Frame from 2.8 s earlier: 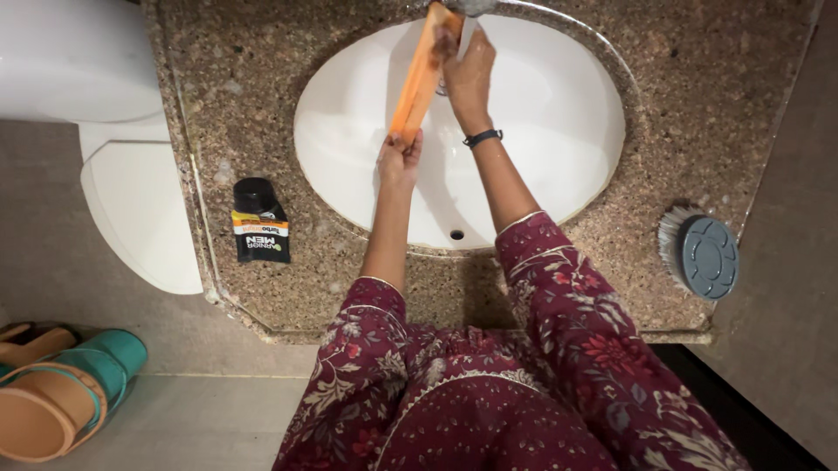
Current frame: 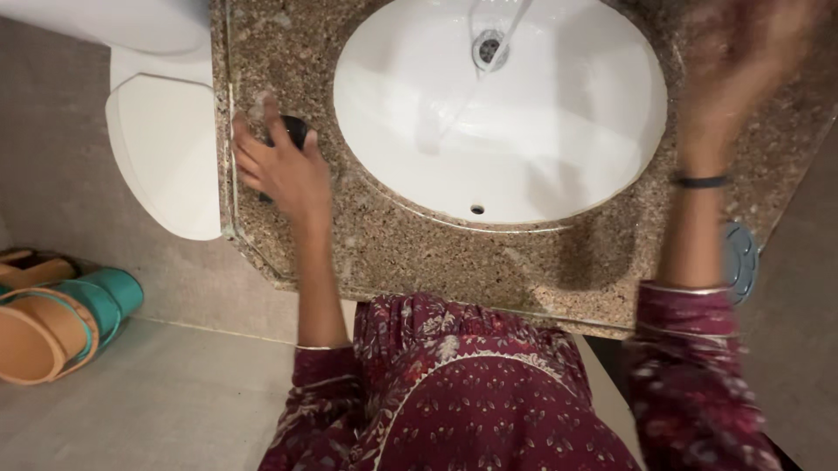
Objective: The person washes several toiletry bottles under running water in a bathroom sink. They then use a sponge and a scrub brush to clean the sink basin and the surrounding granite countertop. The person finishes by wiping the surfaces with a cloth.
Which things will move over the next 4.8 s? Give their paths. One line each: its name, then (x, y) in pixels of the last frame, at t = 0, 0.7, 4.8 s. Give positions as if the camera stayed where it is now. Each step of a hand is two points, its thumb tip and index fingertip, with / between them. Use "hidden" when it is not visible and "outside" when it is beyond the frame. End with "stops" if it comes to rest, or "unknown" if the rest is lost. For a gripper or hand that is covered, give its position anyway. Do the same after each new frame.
black Garnier Men face wash tube: (281, 154) (498, 89) hidden
left hand: (312, 133)/(273, 94) (505, 39)/(495, 21) (457, 159)/(456, 145)
right hand: (756, 11)/outside (489, 82)/(490, 69) unknown

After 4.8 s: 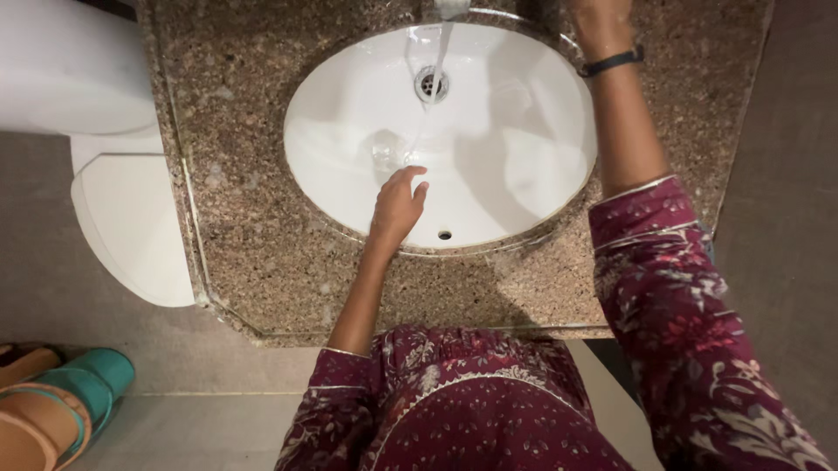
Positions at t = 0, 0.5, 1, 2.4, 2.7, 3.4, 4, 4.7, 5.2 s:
blue-grey oval scrub brush: (707, 245) (707, 245) (707, 245) (702, 101) (677, 89) (619, 63) (712, 72) (709, 232) (643, 296)
left hand: (424, 182)/(422, 169) (436, 183)/(434, 169) (435, 155)/(435, 146) (437, 127)/(434, 107) (429, 62)/(438, 55) (398, 186)/(390, 175) (449, 196)/(443, 182) (454, 228)/(446, 210) (390, 247)/(383, 225)

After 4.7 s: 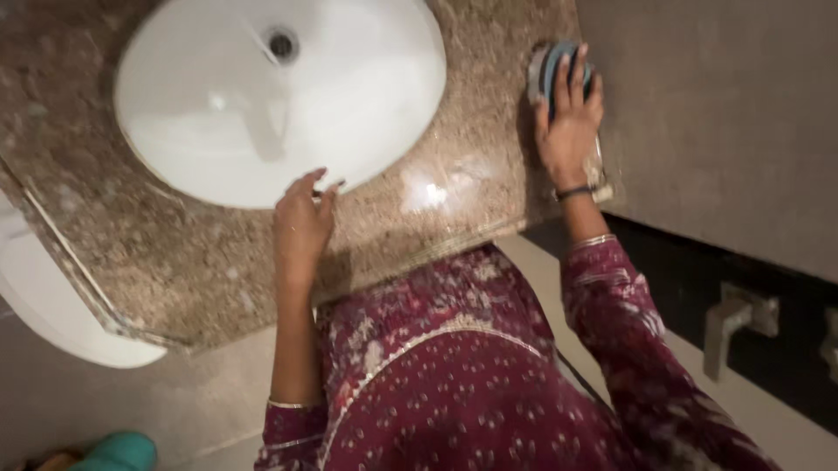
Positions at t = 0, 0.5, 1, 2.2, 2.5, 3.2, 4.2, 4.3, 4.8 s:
blue-grey oval scrub brush: (559, 77) (530, 162) (458, 170) (440, 49) (396, 155) (523, 190) (311, 250) (289, 278) (412, 202)
left hand: (332, 187)/(318, 171) (285, 235)/(269, 215) (260, 41)/(251, 26) (297, 35)/(286, 17) (254, 232)/(250, 219) (202, 340)/(153, 307) (239, 302)/(203, 266) (234, 303)/(198, 266) (212, 331)/(176, 309)
right hand: (526, 110)/(543, 68) (507, 182)/(517, 147) (447, 190)/(453, 155) (441, 82)/(439, 41) (405, 168)/(395, 134) (497, 196)/(513, 165) (315, 253)/(323, 212) (306, 295)/(281, 273) (426, 214)/(416, 187)

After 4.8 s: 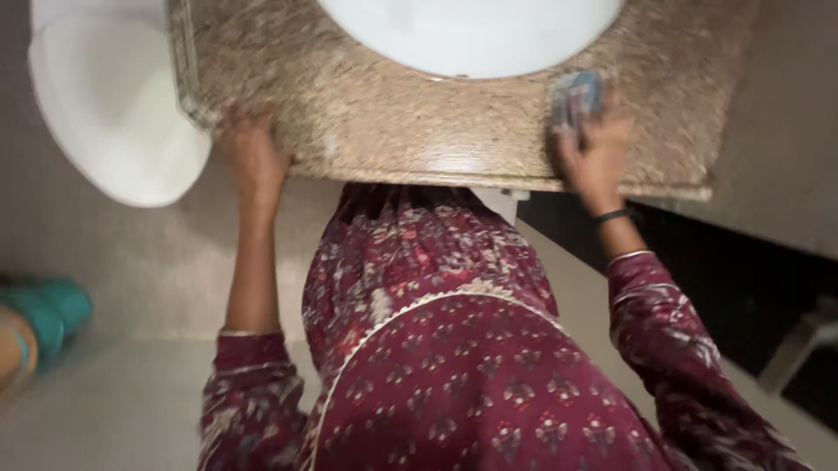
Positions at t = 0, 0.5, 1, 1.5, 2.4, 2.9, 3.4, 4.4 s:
blue-grey oval scrub brush: (577, 103) (338, 30) (258, 69) (239, 54) (220, 67) (224, 59) (239, 69) (332, 76)
left hand: (291, 144)/(271, 101) (274, 123)/(249, 102) (278, 120)/(258, 104) (274, 119)/(250, 98) (292, 131)/(233, 97) (294, 140)/(225, 95) (287, 135)/(193, 76) (329, 108)/(329, 49)
right hand: (561, 132)/(576, 95) (332, 52)/(329, 32) (283, 107)/(254, 87) (262, 96)/(224, 69) (243, 110)/(205, 80) (244, 101)/(206, 70) (264, 120)/(223, 90) (346, 110)/(335, 46)

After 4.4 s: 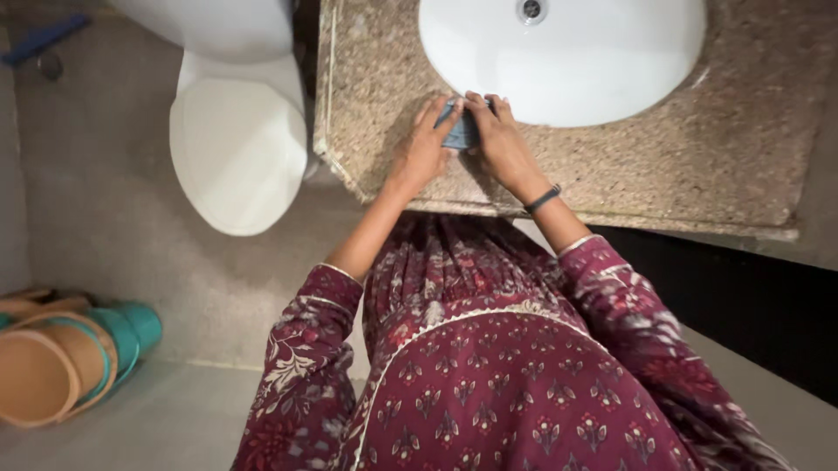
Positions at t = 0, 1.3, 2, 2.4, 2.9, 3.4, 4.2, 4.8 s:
blue-grey oval scrub brush: (461, 124) (559, 190) (683, 55) outside (722, 117) outside (728, 13) (716, 140)
left hand: (451, 153)/(461, 102) (522, 205)/(555, 172) (615, 78)/(668, 48) outside (707, 118)/(716, 84) outside (713, 14)/outside (693, 143)/(702, 124)
right hand: (470, 153)/(471, 99) (572, 216)/(562, 175) (679, 91)/(675, 39) unknown

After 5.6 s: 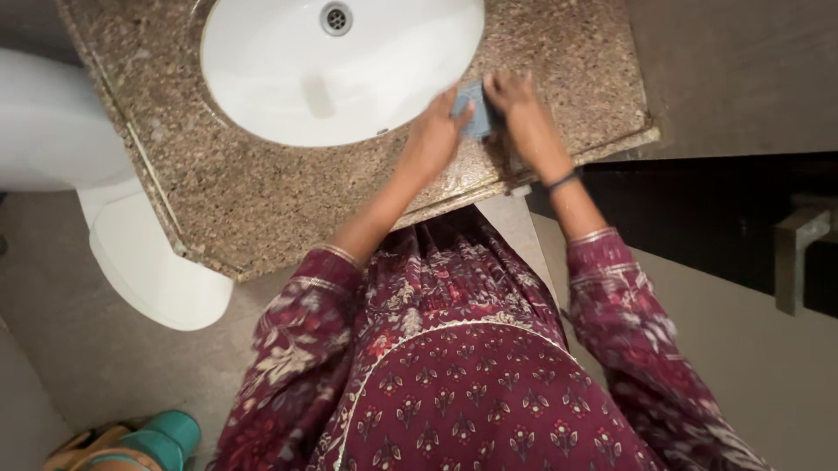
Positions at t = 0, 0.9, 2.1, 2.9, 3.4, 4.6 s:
blue-grey oval scrub brush: (477, 110) (400, 153) (355, 140) (337, 164) (329, 133) (210, 104)
left hand: (467, 118)/(463, 91) (389, 170)/(401, 140) (363, 172)/(357, 143) (339, 186)/(333, 160) (333, 163)/(321, 138) (216, 132)/(200, 93)
right hand: (507, 123)/(485, 80) (433, 174)/(406, 125) (383, 152)/(352, 114) (362, 154)/(334, 130) (364, 134)/(321, 108) (256, 103)/(212, 80)

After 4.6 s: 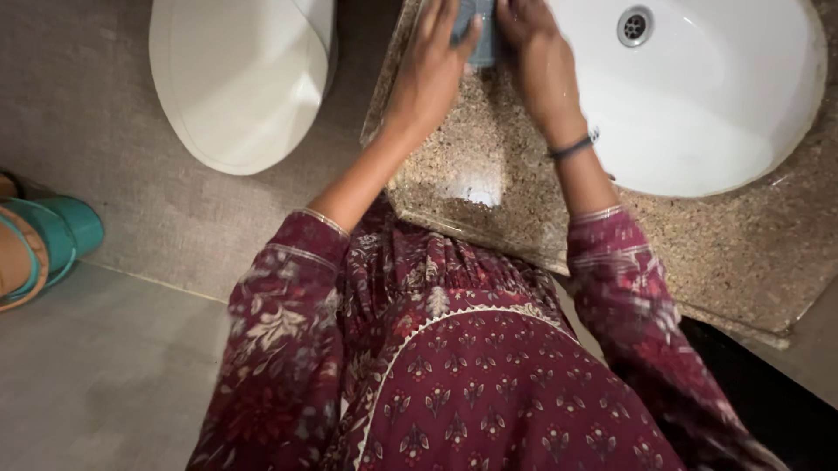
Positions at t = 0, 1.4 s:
blue-grey oval scrub brush: (477, 29) (446, 185)
left hand: (459, 56)/(487, 17) (433, 201)/(461, 174)
right hand: (507, 59)/(497, 10) (480, 180)/(467, 158)

